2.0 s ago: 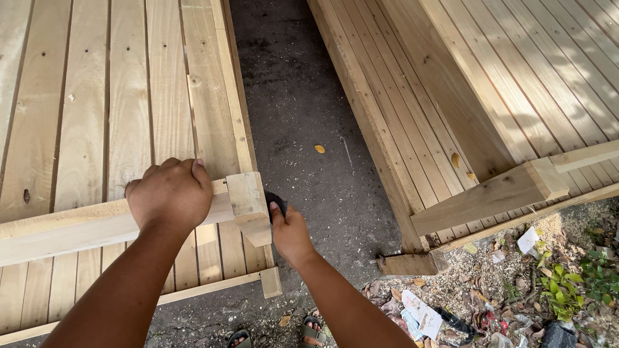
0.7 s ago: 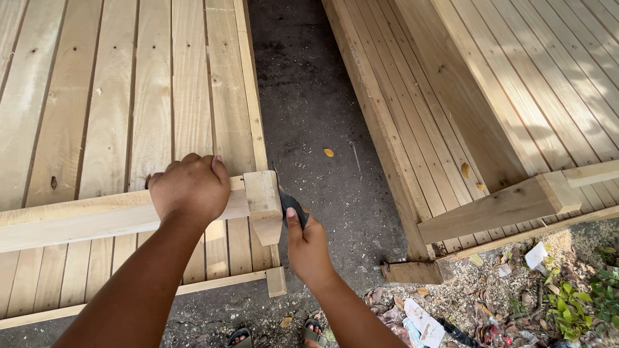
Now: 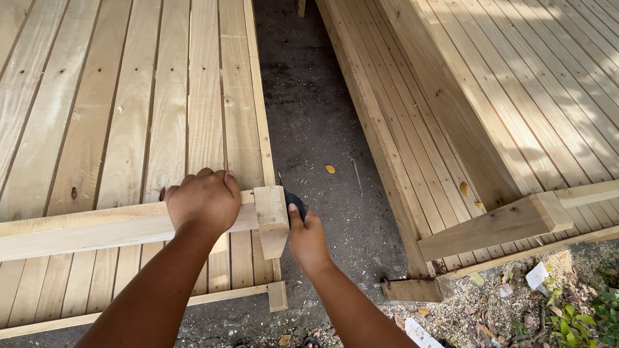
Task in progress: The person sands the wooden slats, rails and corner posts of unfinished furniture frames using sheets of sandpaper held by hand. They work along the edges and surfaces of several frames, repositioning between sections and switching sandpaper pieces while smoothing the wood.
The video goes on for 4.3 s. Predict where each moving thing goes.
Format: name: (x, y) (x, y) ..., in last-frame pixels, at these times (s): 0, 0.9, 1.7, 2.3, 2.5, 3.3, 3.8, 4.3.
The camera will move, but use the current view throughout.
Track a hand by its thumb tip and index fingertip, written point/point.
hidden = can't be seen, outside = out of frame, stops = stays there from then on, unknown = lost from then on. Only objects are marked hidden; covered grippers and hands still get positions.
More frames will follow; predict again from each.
folded sandpaper sheet, black with yellow backing: (295, 204) (286, 195) (285, 193) (272, 197) (283, 201) (282, 187) (302, 234) (299, 240)
right hand: (294, 209)/(285, 224) (284, 221)/(282, 194) (269, 216)/(271, 183) (264, 219)/(281, 178) (270, 224)/(276, 188) (272, 208)/(280, 177) (294, 224)/(280, 224) (290, 228)/(281, 224)

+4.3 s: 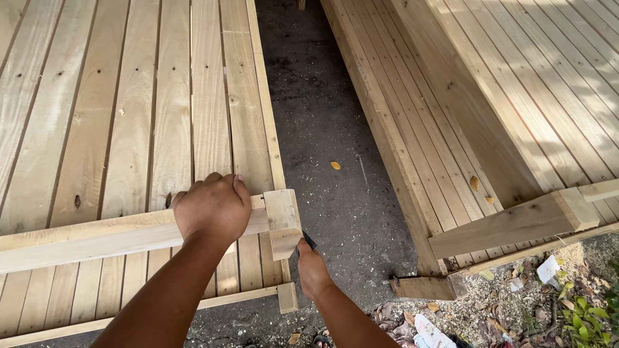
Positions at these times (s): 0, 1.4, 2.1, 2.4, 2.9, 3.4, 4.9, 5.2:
folded sandpaper sheet, black with yellow backing: (308, 240) (290, 186) (276, 185) (268, 183) (252, 178) (210, 200) (179, 252) (222, 254)
left hand: (234, 180)/(232, 198) (233, 177)/(233, 191) (232, 172)/(232, 185) (226, 169)/(226, 183) (216, 176)/(214, 168) (221, 198)/(210, 177) (202, 241)/(165, 250) (229, 242)/(193, 244)
right hand: (299, 228)/(289, 224) (280, 186)/(276, 163) (268, 219)/(255, 190) (261, 219)/(247, 189) (251, 213)/(231, 189) (211, 193)/(219, 188) (266, 237)/(183, 239) (269, 252)/(173, 234)

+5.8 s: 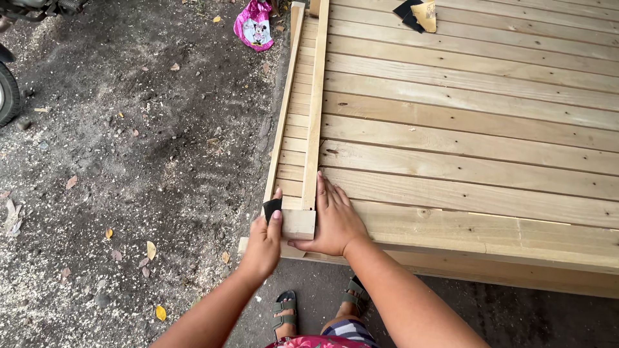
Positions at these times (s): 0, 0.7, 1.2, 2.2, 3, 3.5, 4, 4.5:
folded sandpaper sheet, black with yellow backing: (273, 208) (280, 208) (280, 218) (281, 204) (285, 187) (285, 185) (284, 203) (281, 222)
left hand: (271, 205)/(277, 189) (285, 206)/(283, 184) (285, 210)/(282, 189) (288, 201)/(285, 182) (290, 187)/(289, 171) (294, 183)/(298, 170) (291, 201)/(294, 183) (288, 220)/(288, 196)

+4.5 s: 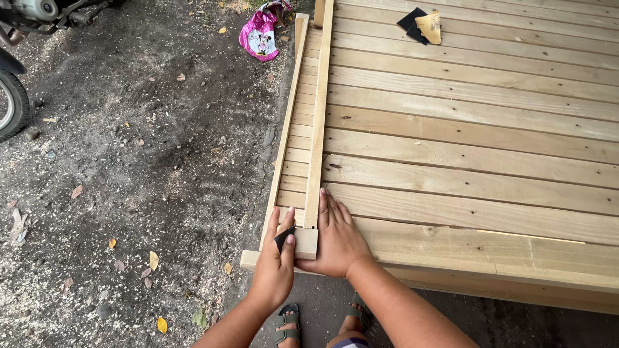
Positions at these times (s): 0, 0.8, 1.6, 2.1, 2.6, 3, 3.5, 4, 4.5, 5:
folded sandpaper sheet, black with yellow backing: (283, 238) (259, 205) (265, 246) (277, 262) (282, 266) (280, 260) (280, 248) (278, 264) (279, 247) (277, 263)
left hand: (290, 236)/(291, 211) (267, 202)/(273, 191) (265, 229)/(274, 234) (279, 235)/(285, 247) (283, 230)/(288, 240) stops

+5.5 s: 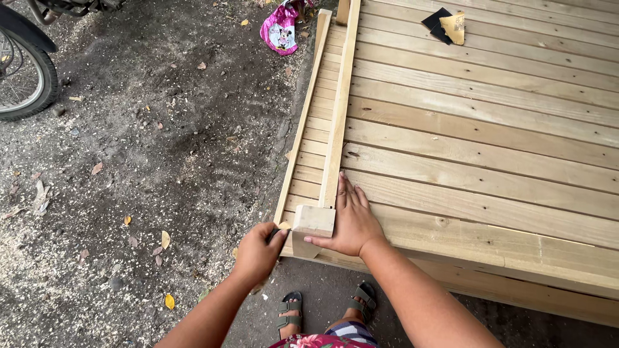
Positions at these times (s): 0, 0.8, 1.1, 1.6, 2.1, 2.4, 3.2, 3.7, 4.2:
folded sandpaper sheet, black with yellow backing: (278, 232) hidden hidden hidden (313, 203) (297, 225) (307, 222) (313, 220) hidden
left hand: (282, 228)/(280, 237) (309, 201)/(304, 209) (302, 195)/(295, 203) (316, 210)/(307, 216) (313, 210)/(308, 209) (293, 233)/(297, 215) (319, 197)/(312, 199) (321, 226)/(310, 191) (321, 216)/(315, 195)
right hand: (307, 243)/(344, 173) (319, 250)/(340, 187) (319, 250)/(340, 187) (318, 250)/(340, 187) (318, 250)/(339, 187) (317, 249)/(338, 186) (322, 249)/(340, 187) (323, 246)/(341, 186) (319, 245)/(340, 184)

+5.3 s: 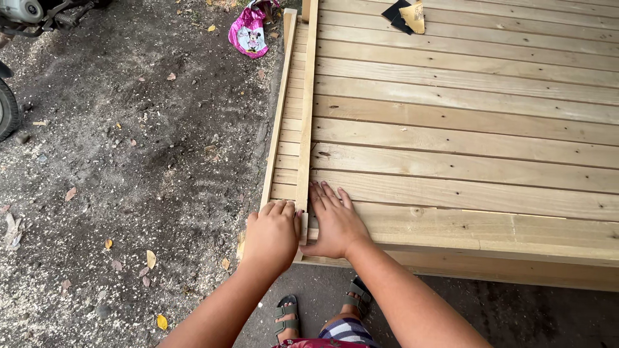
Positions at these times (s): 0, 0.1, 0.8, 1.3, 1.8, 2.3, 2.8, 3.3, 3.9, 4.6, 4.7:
folded sandpaper sheet, black with yellow backing: (243, 246) (233, 254) (292, 152) (299, 220) (297, 209) (295, 199) (282, 214) (287, 228) (285, 223) (286, 221) (296, 205)
left hand: (299, 213)/(290, 213) (294, 227)/(287, 209) (319, 148)/(314, 117) (323, 223)/(302, 177) (311, 171)/(283, 145) (319, 199)/(286, 153) (291, 231)/(271, 195) (285, 233)/(288, 210) (311, 243)/(321, 219) (293, 240)/(310, 222) (301, 231)/(314, 212)
right hand: (302, 252)/(316, 186) (300, 249)/(315, 185) (299, 262)/(314, 196) (297, 255)/(310, 190) (301, 262)/(313, 201) (302, 262)/(318, 218) (301, 256)/(311, 190) (301, 257)/(313, 190) (302, 246)/(311, 193) (303, 257)/(314, 194) (303, 254)/(315, 196)

